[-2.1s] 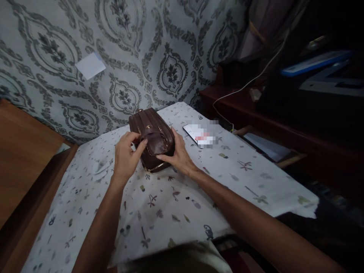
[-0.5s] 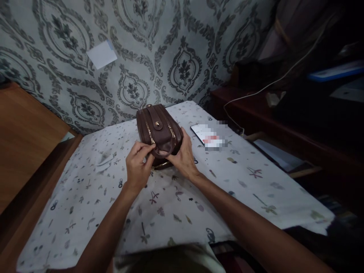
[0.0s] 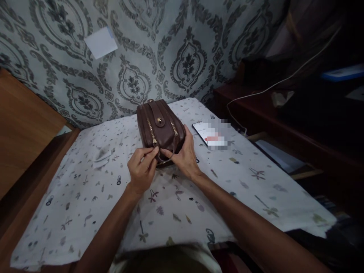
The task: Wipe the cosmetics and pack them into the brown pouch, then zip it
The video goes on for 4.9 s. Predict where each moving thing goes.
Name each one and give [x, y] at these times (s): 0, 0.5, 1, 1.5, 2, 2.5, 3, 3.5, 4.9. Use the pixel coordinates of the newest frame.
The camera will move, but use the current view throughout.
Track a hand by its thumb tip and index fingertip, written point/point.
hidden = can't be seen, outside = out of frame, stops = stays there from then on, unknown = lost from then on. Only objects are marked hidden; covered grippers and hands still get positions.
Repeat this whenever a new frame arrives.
left hand: [154, 155]/[161, 148] [154, 158]/[161, 150] [175, 150]/[183, 141] [173, 138]/[174, 138] [175, 149]/[181, 147] [174, 154]/[180, 150] [154, 149]/[155, 145] [154, 154]/[159, 151] [156, 162]/[162, 156]
right hand: [161, 148]/[184, 124] [160, 148]/[184, 124] [172, 147]/[183, 123] [170, 143]/[181, 124] [172, 142]/[182, 124] [171, 144]/[182, 124] [175, 144]/[178, 132] [176, 143]/[174, 139] [176, 144]/[173, 140]

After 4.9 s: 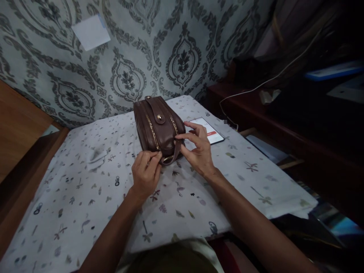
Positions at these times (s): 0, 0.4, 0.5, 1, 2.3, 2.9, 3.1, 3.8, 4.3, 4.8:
left hand: [157, 160]/[164, 154] [157, 160]/[164, 154] [158, 160]/[165, 154] [157, 160]/[164, 154] [157, 141]/[157, 144] stops
right hand: [178, 141]/[175, 137] [182, 145]/[175, 140] [182, 146]/[173, 142] [184, 151]/[175, 147] [154, 167]/[151, 166] [152, 167]/[152, 164] [155, 165]/[150, 164] [157, 164]/[153, 163] [159, 161]/[159, 163] [163, 165]/[160, 166]

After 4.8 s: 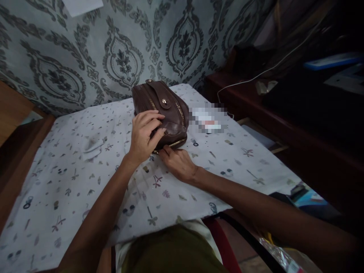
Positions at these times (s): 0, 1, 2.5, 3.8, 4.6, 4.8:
brown leather pouch with gold zippers: [161, 114] [166, 114] [169, 112] [167, 113] stops
left hand: [164, 126]/[163, 131] [160, 129]/[162, 131] [188, 129]/[188, 131] [177, 132]/[183, 133] [181, 130]/[183, 134] [181, 130]/[182, 133]
right hand: [165, 153]/[162, 154] [191, 140]/[192, 143] [196, 144]/[190, 143] [194, 144]/[184, 139] [193, 137]/[181, 131] [191, 136]/[180, 130]

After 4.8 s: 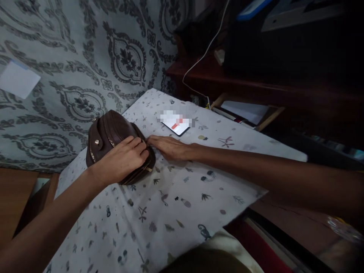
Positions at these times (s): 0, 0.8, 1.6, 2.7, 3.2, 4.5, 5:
left hand: [137, 156]/[141, 158] [136, 157]/[139, 158] [146, 165]/[149, 161] [137, 180]/[143, 169] [137, 183]/[144, 171] [132, 195]/[133, 179] [138, 187]/[137, 176]
right hand: [162, 149]/[148, 148] [164, 155]/[152, 161] [165, 156]/[152, 161] [150, 163]/[151, 164] [149, 167]/[147, 169] [151, 168]/[146, 171] [150, 168]/[146, 172]

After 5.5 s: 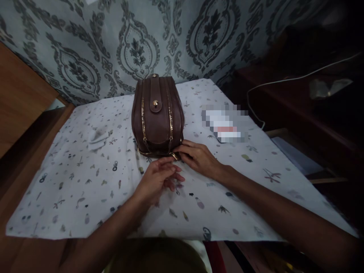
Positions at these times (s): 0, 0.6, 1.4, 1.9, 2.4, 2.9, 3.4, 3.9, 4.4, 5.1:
left hand: [176, 166]/[175, 159] [184, 157]/[180, 163] [167, 158]/[164, 163] [169, 156]/[165, 158] [162, 157]/[161, 162] [159, 155]/[159, 161] [160, 156]/[160, 160] [147, 156]/[150, 159] [147, 158]/[149, 164] [133, 154]/[135, 156]
right hand: [180, 152]/[173, 154] [181, 152]/[173, 153] [181, 153]/[172, 153] [181, 153]/[174, 155] [185, 152]/[174, 152] [183, 154]/[171, 152] [180, 159]/[170, 155] [180, 159]/[170, 154] [173, 163]/[160, 155] [170, 163]/[160, 156]

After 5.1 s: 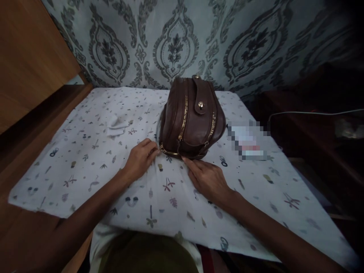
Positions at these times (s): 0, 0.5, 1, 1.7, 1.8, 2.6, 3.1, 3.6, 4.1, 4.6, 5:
left hand: [158, 149]/[159, 152] [160, 153]/[168, 152] [163, 162]/[171, 156] [169, 160]/[178, 155] [168, 159]/[179, 155] [167, 153]/[171, 152] [163, 152]/[167, 151] [166, 153]/[171, 153] [193, 171]/[217, 163] [192, 164]/[205, 153] [195, 168]/[203, 150]
right hand: [193, 167]/[183, 158] [188, 167]/[178, 156] [190, 168]/[181, 156] [200, 168]/[192, 158] [209, 166]/[201, 157] [213, 152]/[208, 152] [214, 146]/[208, 146] [213, 137]/[208, 140] [221, 151]/[209, 146] stops

